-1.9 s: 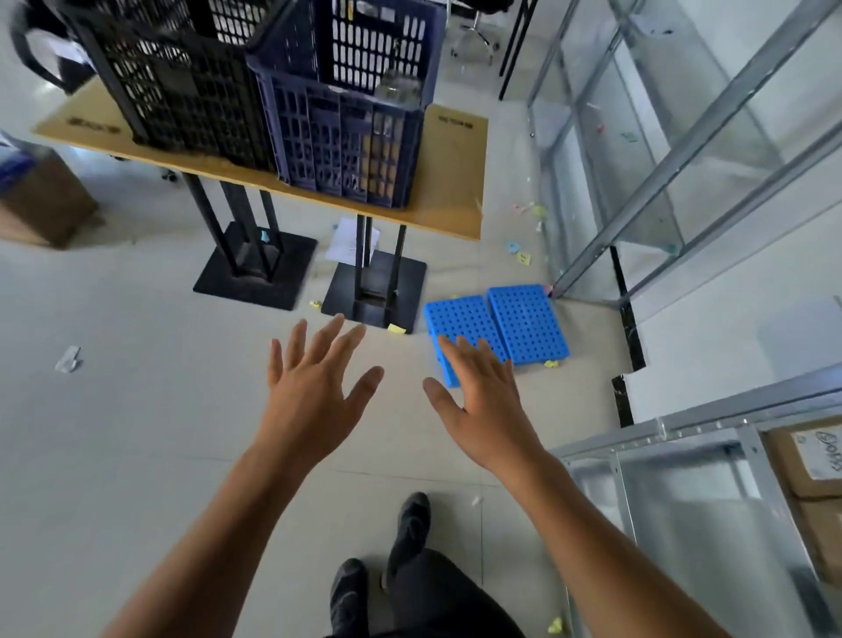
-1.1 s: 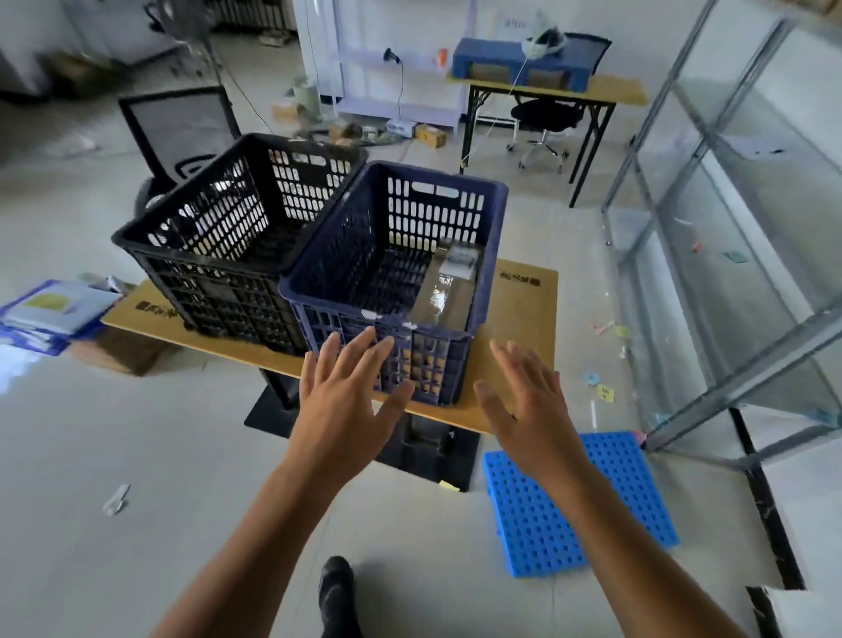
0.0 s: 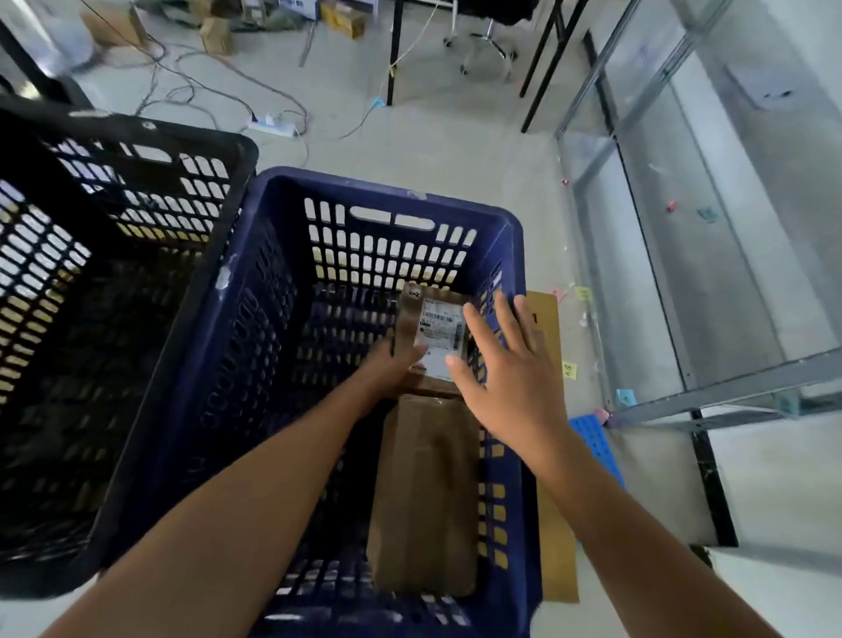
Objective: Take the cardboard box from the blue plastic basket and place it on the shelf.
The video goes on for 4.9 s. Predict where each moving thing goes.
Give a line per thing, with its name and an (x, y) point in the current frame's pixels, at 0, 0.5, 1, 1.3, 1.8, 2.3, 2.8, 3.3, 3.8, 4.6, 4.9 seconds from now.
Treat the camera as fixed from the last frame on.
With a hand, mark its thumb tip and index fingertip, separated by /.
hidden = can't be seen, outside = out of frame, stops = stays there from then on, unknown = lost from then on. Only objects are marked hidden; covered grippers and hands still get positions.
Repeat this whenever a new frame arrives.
small cardboard box with 1-2 sticker: (433, 338) (422, 313) (389, 474) outside outside hidden hidden hidden hidden hidden hidden
left hand: (429, 342)/(390, 333) (422, 333)/(375, 296) (353, 517)/(331, 358) outside outside unknown
right hand: (454, 349)/(472, 298) (458, 350)/(483, 295) (402, 562)/(495, 447) outside outside unknown

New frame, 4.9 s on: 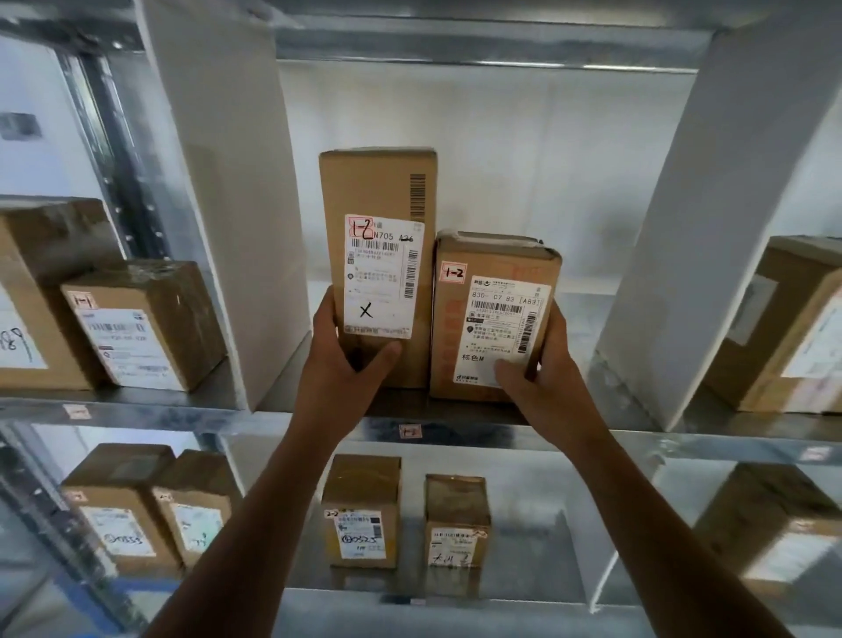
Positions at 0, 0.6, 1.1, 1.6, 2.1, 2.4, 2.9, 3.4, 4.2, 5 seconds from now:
left hand: (397, 347)/(348, 290) (422, 407)/(327, 345) outside unknown
right hand: (488, 360)/(522, 301) (568, 434)/(572, 367) outside unknown

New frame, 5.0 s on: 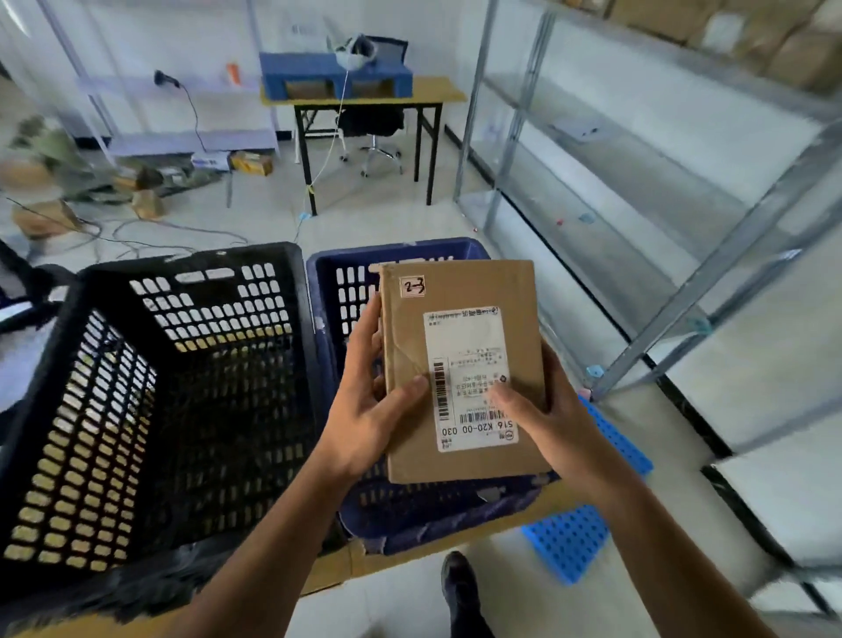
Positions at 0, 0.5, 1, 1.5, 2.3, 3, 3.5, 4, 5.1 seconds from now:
wide cardboard box with 2-3 sticker: (463, 371) (726, 608) outside hidden hidden hidden hidden hidden hidden
left hand: (426, 380)/(382, 299) (616, 528)/(610, 445) outside unknown
right hand: (487, 392)/(511, 329) outside unknown

